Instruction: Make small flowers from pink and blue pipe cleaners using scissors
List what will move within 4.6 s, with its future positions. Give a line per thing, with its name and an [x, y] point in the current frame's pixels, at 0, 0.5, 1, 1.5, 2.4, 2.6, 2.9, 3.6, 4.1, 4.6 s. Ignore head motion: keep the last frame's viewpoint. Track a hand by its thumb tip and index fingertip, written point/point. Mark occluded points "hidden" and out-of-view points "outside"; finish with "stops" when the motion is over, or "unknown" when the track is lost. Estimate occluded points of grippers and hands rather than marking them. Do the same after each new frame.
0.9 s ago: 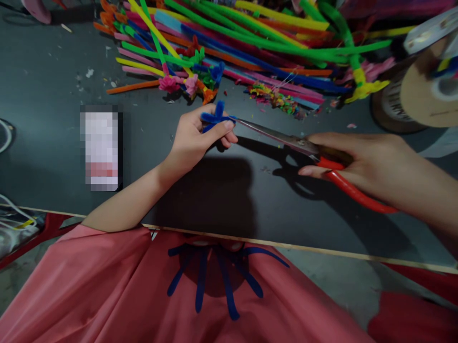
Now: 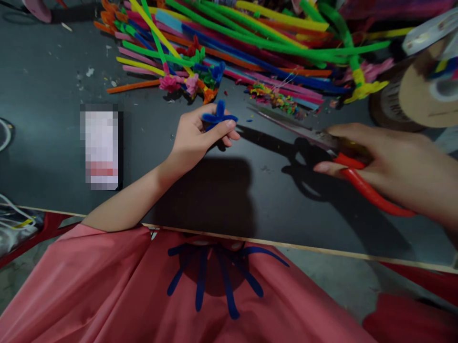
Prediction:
blue pipe cleaner flower: [220, 117] [223, 121] [224, 123] [218, 116] [215, 109] [206, 105] [215, 110] [211, 109] [215, 105] [216, 108]
scissors with red and yellow handles: [332, 145] [320, 152] [320, 153] [312, 144] [323, 138] [329, 133] [331, 133] [325, 129] [321, 132] [316, 146]
left hand: [238, 121]/[229, 126] [241, 125]/[232, 128] [242, 127]/[233, 133] [235, 118]/[228, 122] [215, 98]/[228, 104] [211, 106]/[213, 101] [226, 115]/[224, 111] [218, 107]/[221, 97] [223, 107]/[216, 100] [227, 108]/[230, 117]
right hand: [318, 167]/[316, 141] [308, 176]/[302, 151] [311, 177]/[301, 151] [308, 166]/[316, 140] [318, 158]/[319, 132] [319, 155]/[322, 128] [318, 158]/[324, 127] [307, 156]/[313, 122] [303, 156]/[309, 125] [292, 171]/[302, 146]

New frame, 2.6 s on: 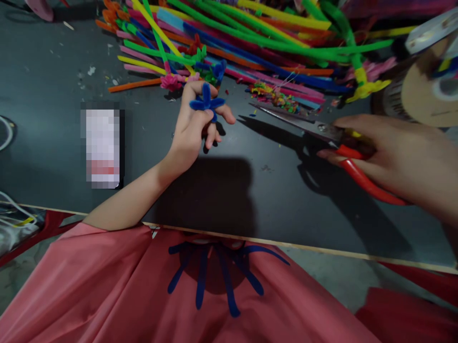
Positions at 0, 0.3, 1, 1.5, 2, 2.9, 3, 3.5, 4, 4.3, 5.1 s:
blue pipe cleaner flower: [208, 104] [217, 109] [213, 108] [216, 104] [217, 107] [218, 111] [218, 113] [218, 114] [217, 115] [217, 114] [211, 108]
scissors with red and yellow handles: [331, 132] [333, 133] [327, 128] [322, 131] [317, 146] [311, 152] [311, 152] [309, 151] [310, 155] [310, 155] [318, 137]
left hand: [212, 105]/[215, 100] [227, 114]/[225, 110] [219, 106]/[222, 96] [224, 106]/[217, 99] [228, 107]/[231, 116] [232, 111]/[234, 122] [233, 113]/[233, 121] [234, 113]/[234, 121] [235, 114]/[233, 121] [234, 113]/[233, 121] [228, 105]/[229, 117]
right hand: [320, 154]/[323, 127] [319, 158]/[326, 127] [309, 156]/[315, 122] [305, 155]/[310, 124] [293, 171]/[303, 146] [295, 175]/[296, 153] [295, 175]/[295, 152] [295, 175]/[295, 153] [292, 175]/[293, 155] [293, 177]/[295, 155] [301, 159]/[323, 138]

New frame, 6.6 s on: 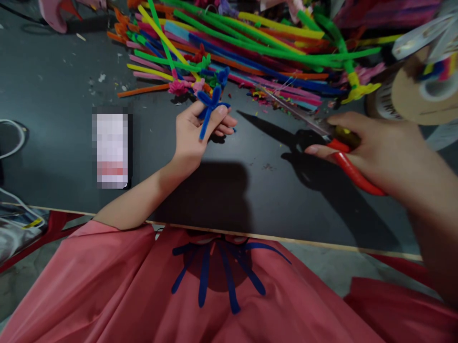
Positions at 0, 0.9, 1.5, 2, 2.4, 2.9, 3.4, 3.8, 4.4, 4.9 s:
blue pipe cleaner flower: [212, 105] [198, 99] [216, 113] [231, 118] [244, 116] [246, 120] [249, 123] [244, 128] [242, 116] [241, 114]
scissors with red and yellow handles: [327, 131] [297, 144] [299, 143] [309, 138] stops
left hand: [226, 102]/[229, 113] [211, 98]/[216, 106] [219, 123]/[227, 102] [240, 127]/[237, 102] [245, 123]/[238, 123] [245, 128]/[236, 137] [244, 131]/[234, 142] [237, 121]/[232, 134] [232, 114]/[233, 117] [234, 124]/[235, 98]
right hand: [305, 153]/[315, 133] [282, 164]/[300, 143] [292, 163]/[302, 137] [273, 129]/[267, 125] [244, 115]/[242, 120] [243, 120]/[244, 127] [251, 121]/[250, 128] [245, 127]/[245, 132] [263, 107]/[249, 113] [248, 119]/[246, 128]

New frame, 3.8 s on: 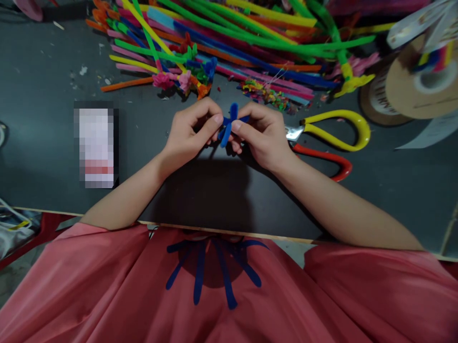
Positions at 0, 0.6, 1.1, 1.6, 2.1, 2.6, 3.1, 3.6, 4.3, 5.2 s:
blue pipe cleaner flower: [231, 123] [228, 110] [227, 108] [223, 120] [221, 119] [220, 118] [217, 111] [221, 114] [221, 118] [214, 111]
left hand: [224, 116]/[220, 129] [217, 108]/[220, 112] [220, 119]/[221, 91] [227, 117]/[227, 120] [223, 112]/[221, 123] [225, 112]/[222, 122] [224, 110]/[219, 112] [228, 114]/[223, 120] [231, 122]/[225, 123] [227, 111]/[226, 118]
right hand: [232, 122]/[233, 127] [250, 100]/[237, 108] [235, 113]/[235, 123] [238, 111]/[238, 122] [237, 113]/[235, 122] [235, 112]/[236, 122] [233, 116]/[235, 124] [234, 114]/[239, 124] [237, 114]/[238, 127] [305, 156]/[298, 123]

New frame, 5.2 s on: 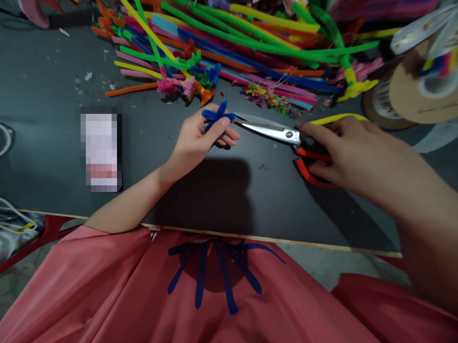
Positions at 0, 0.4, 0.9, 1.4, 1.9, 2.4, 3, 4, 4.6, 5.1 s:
scissors with red and yellow handles: [298, 138] [332, 133] [306, 152] [304, 154] [304, 155] [318, 137] [315, 151] [309, 158] [311, 134] [316, 145]
right hand: [308, 160]/[301, 127] [312, 153]/[318, 129] [288, 175]/[295, 152] [287, 176]/[293, 156] [289, 174]/[293, 156] [304, 158]/[311, 138] [300, 170]/[303, 151] [291, 177]/[289, 156] [295, 155]/[316, 132] [297, 167]/[306, 143]

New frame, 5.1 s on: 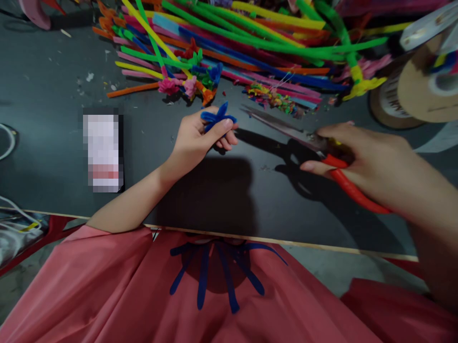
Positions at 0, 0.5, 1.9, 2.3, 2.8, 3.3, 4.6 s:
blue pipe cleaner flower: [218, 118] [221, 122] [215, 110] [218, 109] [212, 107] [216, 108] [218, 122]
scissors with red and yellow handles: [321, 145] [315, 152] [317, 134] [307, 144] [307, 144] [321, 143] [311, 157]
left hand: [235, 118]/[234, 128] [237, 124]/[237, 134] [217, 107]/[232, 112] [224, 113]/[224, 107] [219, 120]/[206, 91] [225, 109]/[224, 112] [234, 123]/[236, 136]
right hand: [301, 168]/[310, 142] [299, 174]/[301, 152] [299, 159]/[318, 138] [294, 165]/[310, 147] [292, 164]/[309, 148] [300, 166]/[310, 144] [293, 180]/[297, 157]

